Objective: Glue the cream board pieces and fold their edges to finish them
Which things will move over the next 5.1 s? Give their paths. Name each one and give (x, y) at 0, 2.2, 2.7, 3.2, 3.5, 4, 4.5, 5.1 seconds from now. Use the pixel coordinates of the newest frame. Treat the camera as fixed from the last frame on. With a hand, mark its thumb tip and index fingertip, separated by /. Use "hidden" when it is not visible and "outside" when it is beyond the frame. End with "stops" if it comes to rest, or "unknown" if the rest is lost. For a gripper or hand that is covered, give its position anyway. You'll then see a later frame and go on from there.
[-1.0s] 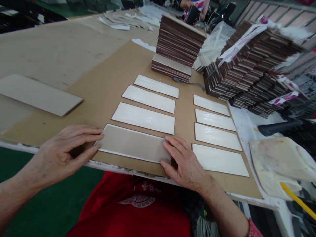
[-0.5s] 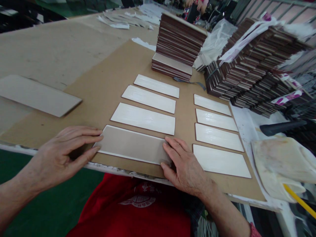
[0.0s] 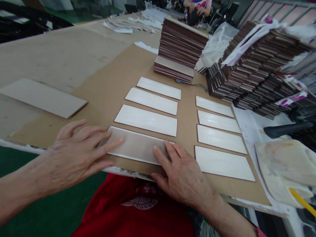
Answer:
cream board with grey backing: (138, 147) (177, 65) stops
cream board piece: (147, 121) (147, 121) (147, 121) (149, 120) (146, 129) (145, 137) stops
grey card sheet: (43, 97) (43, 97) (43, 97) (43, 97) (43, 97) (54, 100) (46, 88) (123, 131)
left hand: (114, 164)/(125, 142) (156, 63)/(164, 62) (156, 64)/(163, 59) (119, 111)/(124, 103) (112, 127)/(120, 114) (48, 107)/(76, 94) (41, 98)/(61, 79) (125, 143)/(148, 121)
right hand: (152, 174)/(154, 148) (196, 73)/(192, 71) (194, 76)/(190, 70) (180, 128)/(176, 115) (179, 138)/(171, 125) (180, 154)/(170, 141) (180, 156)/(169, 144) (152, 162)/(149, 132)

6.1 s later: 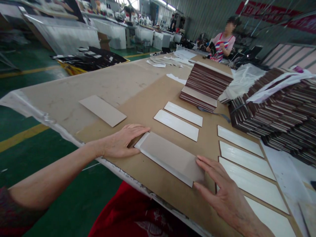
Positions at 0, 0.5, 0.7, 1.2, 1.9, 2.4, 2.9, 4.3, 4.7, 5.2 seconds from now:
cream board piece: (163, 163) (164, 160) (164, 160) (163, 160) (163, 156) (163, 156) (164, 156) (165, 195) (203, 102) (201, 96)
grey card sheet: (171, 157) (166, 156) (166, 156) (165, 156) (164, 155) (164, 154) (165, 156) (166, 195) (203, 101) (201, 96)
left hand: (140, 149)/(151, 129) (140, 151)/(151, 130) (141, 150)/(151, 131) (141, 149)/(151, 132) (141, 148)/(150, 138) (141, 148)/(150, 138) (142, 152)/(151, 144) unknown
right hand: (199, 180)/(195, 162) (193, 177)/(189, 160) (193, 177)/(189, 161) (191, 177)/(187, 161) (189, 181)/(185, 162) (188, 182)/(185, 165) (174, 188)/(180, 162) (198, 218)/(190, 198) (224, 115)/(218, 110) (220, 109)/(214, 103)

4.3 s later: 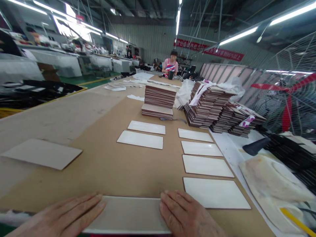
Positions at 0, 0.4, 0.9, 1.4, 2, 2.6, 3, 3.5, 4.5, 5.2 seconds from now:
cream board piece: (131, 215) (156, 114) (158, 109) stops
cream board piece: (141, 140) (141, 140) (141, 140) (141, 140) (142, 140) (127, 182) (127, 182) (127, 182) (126, 186) (128, 184)
grey card sheet: (131, 214) (156, 114) (158, 109) stops
grey card sheet: (42, 153) (42, 153) (42, 153) (42, 153) (42, 153) (42, 153) (51, 154) (52, 145) (138, 171) (123, 180)
right hand: (167, 219)/(159, 204) (174, 120)/(170, 117) (175, 115)/(170, 111) (168, 110)/(170, 108) (161, 146)/(160, 140) (165, 182)/(158, 167) (165, 194)/(155, 184) (159, 193)/(150, 185) (167, 185)/(161, 167) (155, 187)/(149, 171)

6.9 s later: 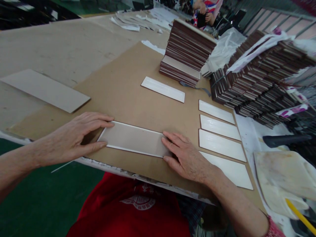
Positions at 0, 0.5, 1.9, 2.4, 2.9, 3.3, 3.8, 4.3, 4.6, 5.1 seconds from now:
cream board piece: (134, 140) (138, 139) (149, 140) (186, 63) (183, 66) stops
cream board piece: (163, 90) (163, 90) (163, 90) (163, 90) (163, 90) (166, 90) (138, 141) (135, 149) stops
grey card sheet: (135, 139) (138, 139) (149, 139) (186, 62) (183, 66) stops
grey card sheet: (47, 90) (47, 90) (47, 90) (47, 90) (47, 90) (47, 90) (47, 90) (61, 95) (52, 88) (120, 119)
left hand: (105, 140)/(114, 125) (117, 158)/(130, 137) unknown
right hand: (165, 157)/(161, 140) (146, 169)/(151, 141) (187, 155)/(180, 142) (208, 75)/(203, 70) (203, 78)/(200, 70) (180, 104)/(183, 89) (172, 150)/(170, 131) (175, 163)/(165, 151) (174, 162)/(165, 152) (152, 151)/(152, 126)

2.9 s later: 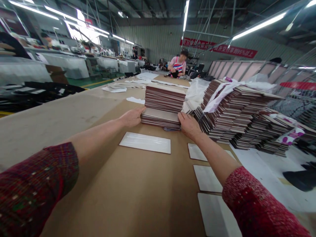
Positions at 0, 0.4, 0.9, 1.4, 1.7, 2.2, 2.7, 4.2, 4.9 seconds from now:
cream board piece: (146, 143) (146, 144) outside hidden hidden hidden hidden outside outside
grey card sheet: outside outside outside outside outside outside (95, 234) outside outside
left hand: (140, 119)/(147, 109) (126, 150)/(131, 132) outside/(52, 186) outside/(25, 179) outside/(9, 177) outside/(77, 218) outside/(75, 208) outside/(44, 234) outside/(53, 236)
right hand: (183, 123)/(178, 115) (166, 156)/(166, 136) outside/(150, 220) outside outside outside outside/(148, 210) outside/(129, 235) outside

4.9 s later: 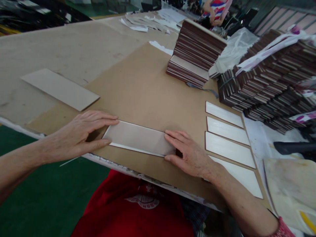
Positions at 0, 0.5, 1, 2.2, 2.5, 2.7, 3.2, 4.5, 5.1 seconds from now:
cream board piece: (136, 140) (138, 138) (141, 140) (142, 168) (177, 114) (202, 62) (194, 63) (198, 66) (198, 66)
cream board piece: (236, 178) (236, 178) (236, 178) (236, 178) (236, 178) (236, 178) hidden (209, 174) (160, 149)
grey card sheet: (137, 138) (138, 137) (141, 139) (143, 169) (178, 114) (202, 61) (194, 63) (198, 66) (198, 66)
grey card sheet: (60, 89) (60, 89) (60, 89) (60, 89) (60, 89) (60, 89) (60, 89) (60, 89) (74, 94)
left hand: (110, 139)/(119, 123) (109, 138)/(119, 122) (113, 146)/(126, 133) unknown
right hand: (166, 156)/(162, 136) (166, 157)/(162, 138) (155, 166)/(162, 139) (169, 195)/(167, 171) (208, 134)/(200, 124) (220, 85)/(214, 78) (209, 82)/(204, 75) (247, 204)/(249, 188) (198, 182)/(191, 167)

